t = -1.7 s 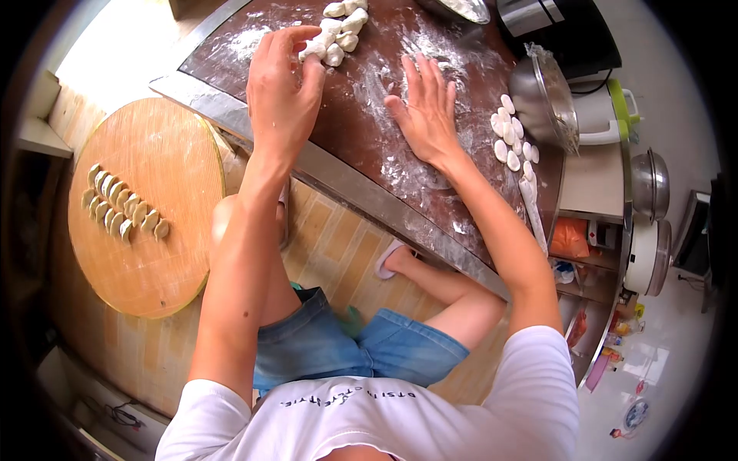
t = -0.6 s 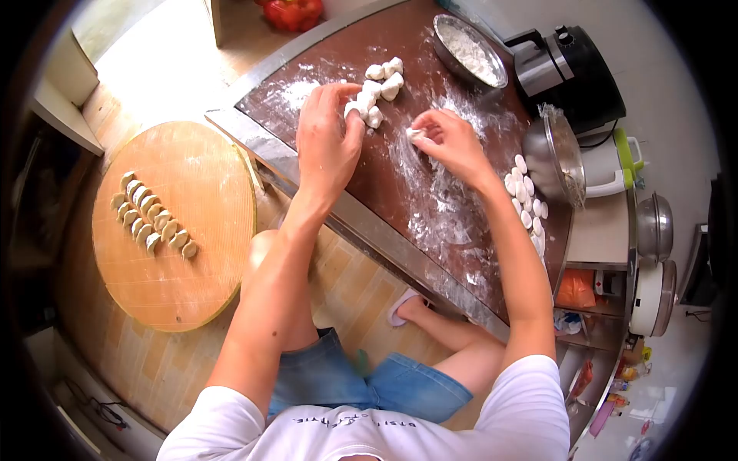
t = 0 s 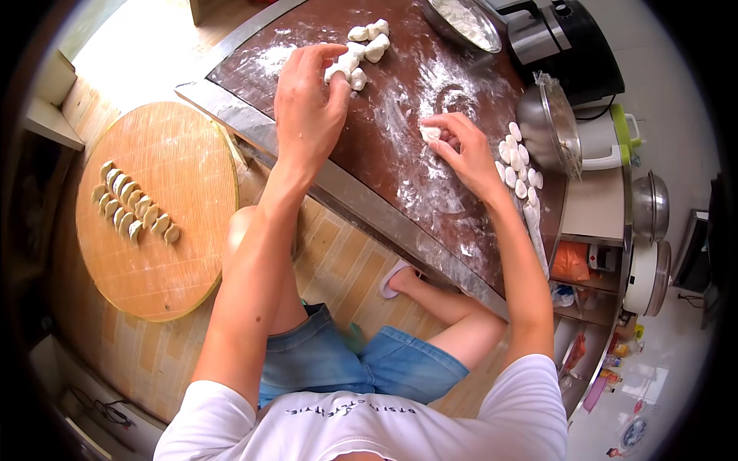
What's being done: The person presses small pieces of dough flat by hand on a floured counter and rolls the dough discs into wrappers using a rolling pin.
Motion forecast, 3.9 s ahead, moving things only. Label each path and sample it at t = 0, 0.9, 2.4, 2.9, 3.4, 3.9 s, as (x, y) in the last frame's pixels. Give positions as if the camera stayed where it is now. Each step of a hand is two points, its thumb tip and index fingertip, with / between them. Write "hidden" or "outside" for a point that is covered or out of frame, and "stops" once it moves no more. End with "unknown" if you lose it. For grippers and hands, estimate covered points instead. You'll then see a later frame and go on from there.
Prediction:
small white dough piece: (430, 134) (435, 115) hidden hidden hidden hidden
small white dough piece: (382, 41) (382, 41) (382, 41) (382, 41) (400, 64) (437, 130)
small white dough piece: (374, 51) (374, 51) (374, 51) (374, 51) (384, 72) (416, 131)
left hand: (336, 74)/(340, 54) (342, 75)/(345, 57) (341, 79)/(345, 59) (328, 73)/(336, 49) (323, 65)/(329, 45) (335, 74)/(342, 53)
right hand: (428, 142)/(430, 121) (436, 113)/(440, 104) (407, 153)/(426, 106) (462, 170)/(464, 169) (391, 81)/(391, 60) (434, 141)/(439, 118)

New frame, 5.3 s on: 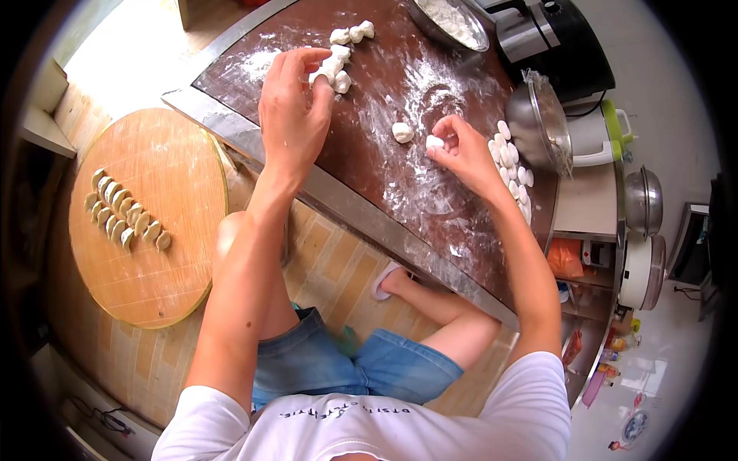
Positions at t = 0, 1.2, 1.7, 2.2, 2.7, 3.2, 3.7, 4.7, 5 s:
small white dough piece: (435, 144) hidden hidden hidden hidden (477, 177) (477, 177) hidden hidden
small white dough piece: (402, 133) (402, 133) (402, 133) (418, 143) (417, 111) hidden hidden hidden hidden
small white dough piece: (341, 82) (341, 82) (341, 82) (341, 82) (341, 82) (341, 82) (341, 82) (391, 100) (408, 114)
left hand: (318, 76)/(325, 55) (327, 79)/(335, 59) (323, 77)/(332, 57) (315, 78)/(322, 56) (318, 79)/(323, 57) (311, 79)/(320, 59) (309, 75)/(318, 53) (302, 75)/(305, 53) (308, 77)/(315, 54)
right hand: (430, 150)/(431, 133) (427, 135)/(445, 104) (433, 194)/(434, 183) (414, 148)/(416, 129) (413, 121)/(418, 109) (396, 153)/(418, 109) (425, 163)/(426, 155) (389, 103)/(389, 98) (404, 128)/(402, 107)

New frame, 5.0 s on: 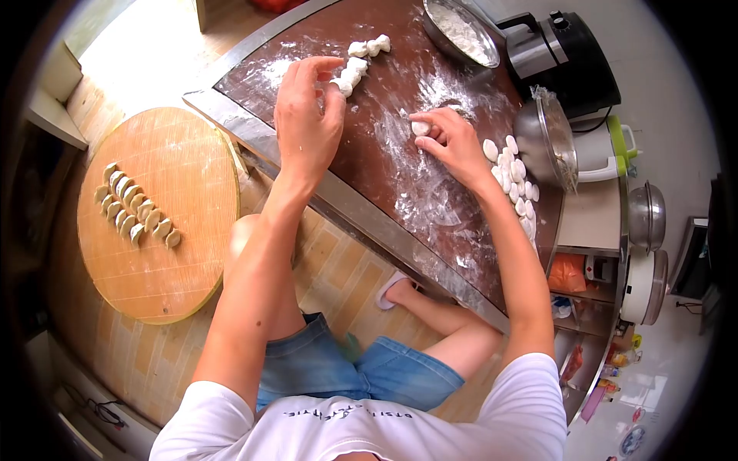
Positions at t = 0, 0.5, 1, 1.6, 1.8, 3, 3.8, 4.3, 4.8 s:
small white dough piece: (421, 128) (449, 185) (447, 200) (444, 218) (443, 200) (489, 187) stops
small white dough piece: (343, 86) (343, 86) (343, 86) (343, 86) (343, 86) (451, 120) (458, 114) (458, 140) hidden
left hand: (329, 88)/(337, 67) (335, 90)/(342, 69) (337, 87)/(345, 66) (328, 86)/(337, 66) (330, 86)/(338, 65) (320, 87)/(313, 52) (321, 84)/(314, 51) (321, 84)/(315, 50) (322, 87)/(318, 55)
right hand: (417, 141)/(415, 121) (441, 192)/(451, 182) (413, 149)/(440, 117) (446, 222)/(458, 209) (446, 197)/(460, 190) (453, 120)/(453, 116) (457, 123)/(458, 106) (454, 147)/(461, 138) (412, 154)/(431, 117)

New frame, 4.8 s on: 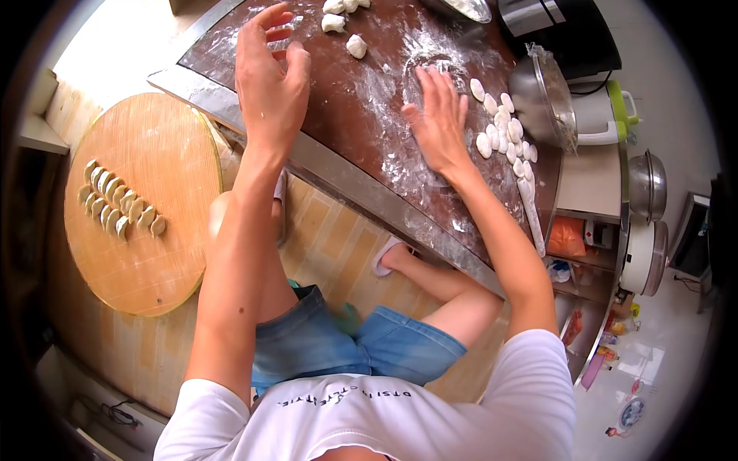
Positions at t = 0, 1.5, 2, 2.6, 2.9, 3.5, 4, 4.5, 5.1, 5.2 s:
small white dough piece: (356, 46) (426, 58) (440, 61) (443, 58) (447, 70) (445, 70) (439, 138) hidden hidden hidden
left hand: (290, 45)/(283, 11) (295, 41)/(288, 7) (300, 42)/(297, 6) (303, 43)/(299, 8) (297, 41)/(294, 5) (300, 41)/(297, 6) (306, 45)/(302, 11) (308, 45)/(306, 11) (289, 43)/(283, 8) (288, 41)/(281, 7)
right hand: (398, 111)/(418, 72) (435, 55)/(437, 50) (443, 58)/(443, 51) (439, 63)/(439, 55) (453, 73)/(462, 70) (445, 73)/(447, 65) (440, 154)/(433, 132) (386, 118)/(400, 69) (463, 92)/(468, 91) (459, 61)/(464, 62)

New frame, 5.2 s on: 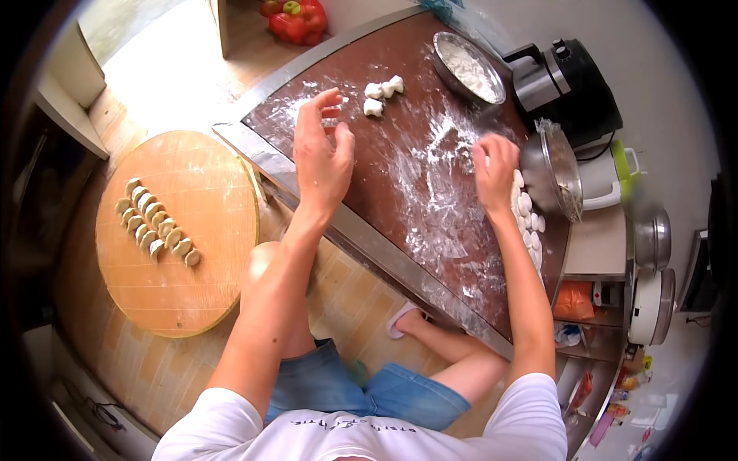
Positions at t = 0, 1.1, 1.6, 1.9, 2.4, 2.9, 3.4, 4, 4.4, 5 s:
small white dough piece: (372, 107) (440, 148) (453, 169) (434, 179) (445, 222) (445, 222) hidden hidden hidden hidden
small white dough piece: (374, 90) (374, 90) (374, 90) (374, 90) (374, 90) (374, 90) (374, 90) (431, 213) stops
small white dough piece: (387, 89) (387, 89) (387, 89) (387, 89) (387, 89) (387, 89) (387, 89) (447, 204) (455, 205) (455, 205)
small white dough piece: (397, 84) (397, 84) (397, 84) (397, 84) (397, 84) (397, 84) (397, 84) (444, 192) (453, 183) (434, 149)
left hand: (341, 127)/(337, 96) (344, 126)/(342, 97) (346, 130)/(343, 100) (349, 128)/(348, 99) (354, 132)/(355, 103) (351, 127)/(351, 99) (339, 123)/(333, 93) (347, 128)/(342, 100) (329, 123)/(321, 92) (339, 125)/(334, 94)
right hand: (474, 147)/(478, 147) (436, 157)/(441, 144) (453, 175)/(455, 162) (437, 184)/(441, 171) (438, 180)/(452, 146) (471, 159)/(459, 146) (425, 115)/(428, 110) (441, 218)/(432, 182) (444, 192)/(447, 176) (438, 152)/(446, 146)

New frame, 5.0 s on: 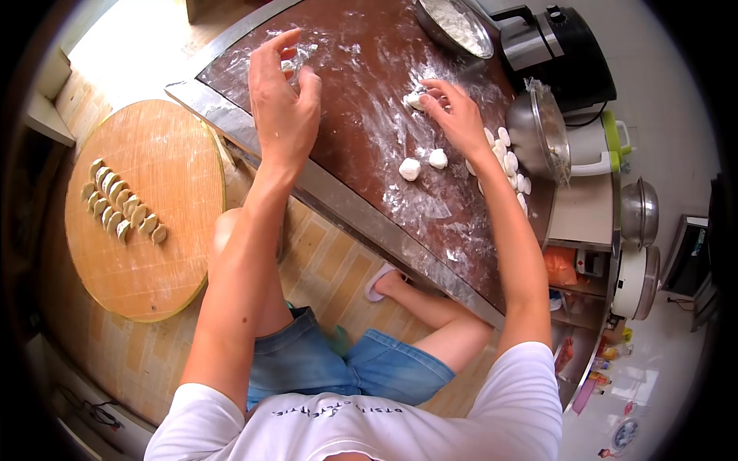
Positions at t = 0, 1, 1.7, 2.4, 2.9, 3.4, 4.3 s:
small white dough piece: (438, 159) (438, 159) (438, 159) (438, 159) (438, 159) (421, 93) (439, 152)
small white dough piece: (414, 100) (450, 115) (435, 123) (469, 133) (489, 140) hidden hidden
left hand: (305, 70)/(299, 36) (315, 72)/(311, 38) (310, 69)/(309, 35) (312, 65)/(308, 32) (318, 72)/(314, 39) stops
right hand: (419, 103)/(428, 97) (452, 114)/(453, 103) (429, 134)/(436, 114) (406, 83)/(424, 57) (482, 152)/(487, 146) (421, 96)/(427, 84) (456, 164)/(463, 152)

